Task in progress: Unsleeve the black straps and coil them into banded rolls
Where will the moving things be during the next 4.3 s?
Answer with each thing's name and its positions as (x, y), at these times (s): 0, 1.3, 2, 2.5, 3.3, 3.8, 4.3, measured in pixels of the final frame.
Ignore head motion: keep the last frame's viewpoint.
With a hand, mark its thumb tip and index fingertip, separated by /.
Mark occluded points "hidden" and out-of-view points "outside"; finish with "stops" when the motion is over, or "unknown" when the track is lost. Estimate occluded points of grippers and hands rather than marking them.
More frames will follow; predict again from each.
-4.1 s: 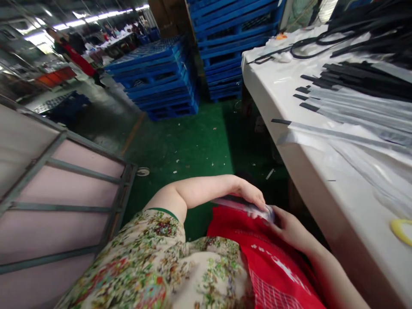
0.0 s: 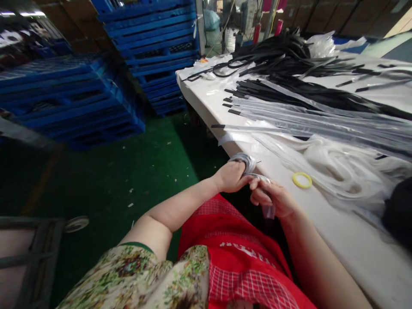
black strap in translucent sleeve: (247, 166) (278, 223) (267, 242) (270, 243) (264, 248) (283, 238) (270, 242)
white paper band: hidden outside outside outside (283, 251) hidden hidden
left hand: (256, 174)/(246, 173) (278, 210)/(278, 208) (282, 230)/(277, 235) (282, 228)/(278, 234) (280, 229)/(282, 239) unknown
right hand: (256, 185)/(246, 194) (281, 233)/(276, 228) (307, 249)/(300, 252) outside (290, 261)/(295, 272) (277, 240)/(269, 242) (275, 244)/(280, 248)

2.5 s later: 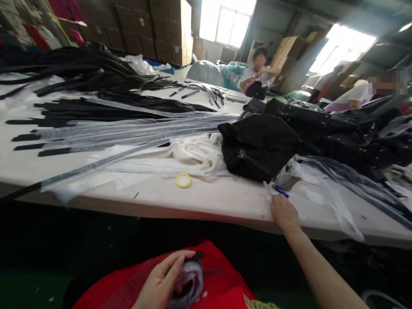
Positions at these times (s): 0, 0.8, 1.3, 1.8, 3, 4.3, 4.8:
black strap in translucent sleeve: (187, 282) (186, 295) (195, 256) (188, 281) (190, 285) hidden (199, 240)
white paper band: (269, 191) outside hidden hidden (174, 275) hidden (208, 237)
right hand: (276, 202)/(271, 205) (205, 281)/(215, 280) (190, 271)/(189, 277) (192, 276)/(199, 269) (192, 255)/(195, 267) (294, 168)/(294, 173) (295, 182)/(292, 187)

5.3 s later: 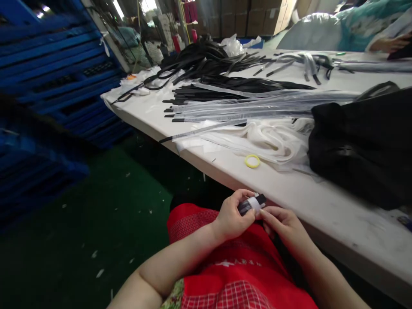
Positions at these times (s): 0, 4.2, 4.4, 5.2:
black strap in translucent sleeve: hidden hidden (194, 126) (204, 231)

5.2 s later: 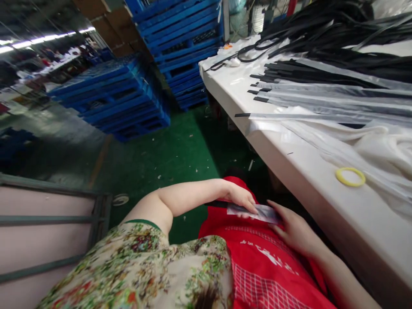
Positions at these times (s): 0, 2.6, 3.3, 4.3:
black strap in translucent sleeve: (252, 211) (284, 182) (305, 185) (299, 188)
left hand: (259, 220)/(250, 218) (294, 194)/(288, 191) (301, 187)/(281, 197) (309, 185)/(281, 196)
right hand: (277, 224)/(270, 205) (306, 199)/(289, 203) (316, 196)/(309, 192) (313, 194)/(310, 191)

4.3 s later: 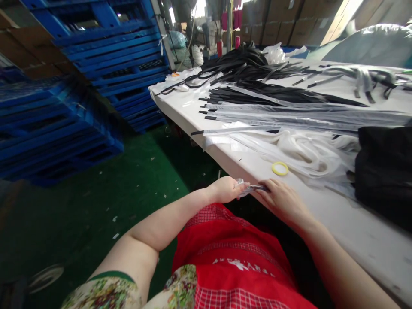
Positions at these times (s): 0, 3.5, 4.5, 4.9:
black strap in translucent sleeve: (247, 188) (314, 238) (267, 229) (271, 232)
white paper band: hidden outside (347, 206) (345, 204)
white paper band: hidden outside (348, 208) (345, 206)
left hand: (251, 185)/(236, 200) (326, 230)/(312, 236) (273, 214)/(275, 224) (277, 217)/(278, 227)
right hand: (258, 190)/(257, 188) outside (367, 218)/(370, 215) (353, 211)/(352, 219)

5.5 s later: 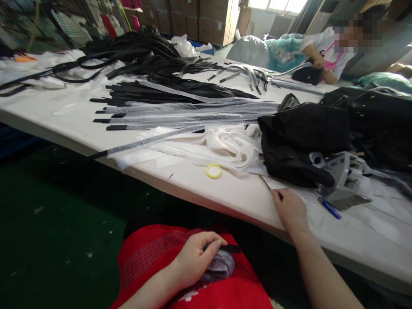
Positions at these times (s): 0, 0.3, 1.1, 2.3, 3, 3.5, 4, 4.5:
black strap in translucent sleeve: (220, 264) (218, 265) (219, 260) (224, 272) (224, 272) (222, 264) (232, 247) (234, 244)
white paper band: (267, 185) (268, 182) hidden (225, 249) (223, 250) (230, 247) (236, 242) (237, 240)
left hand: (222, 241)/(226, 248) (220, 244)/(225, 250) (219, 231)/(225, 239) (225, 254)/(227, 258) (218, 245)/(218, 249) (229, 252)/(231, 246) (238, 243)/(235, 237) (239, 242)/(235, 235)
right hand: (273, 191)/(273, 194) (279, 184)/(280, 185) (238, 275)/(246, 287) (217, 241)/(222, 247) (220, 248)/(226, 255) (240, 265)/(224, 246) (372, 191)/(362, 196) (367, 205)/(365, 212)

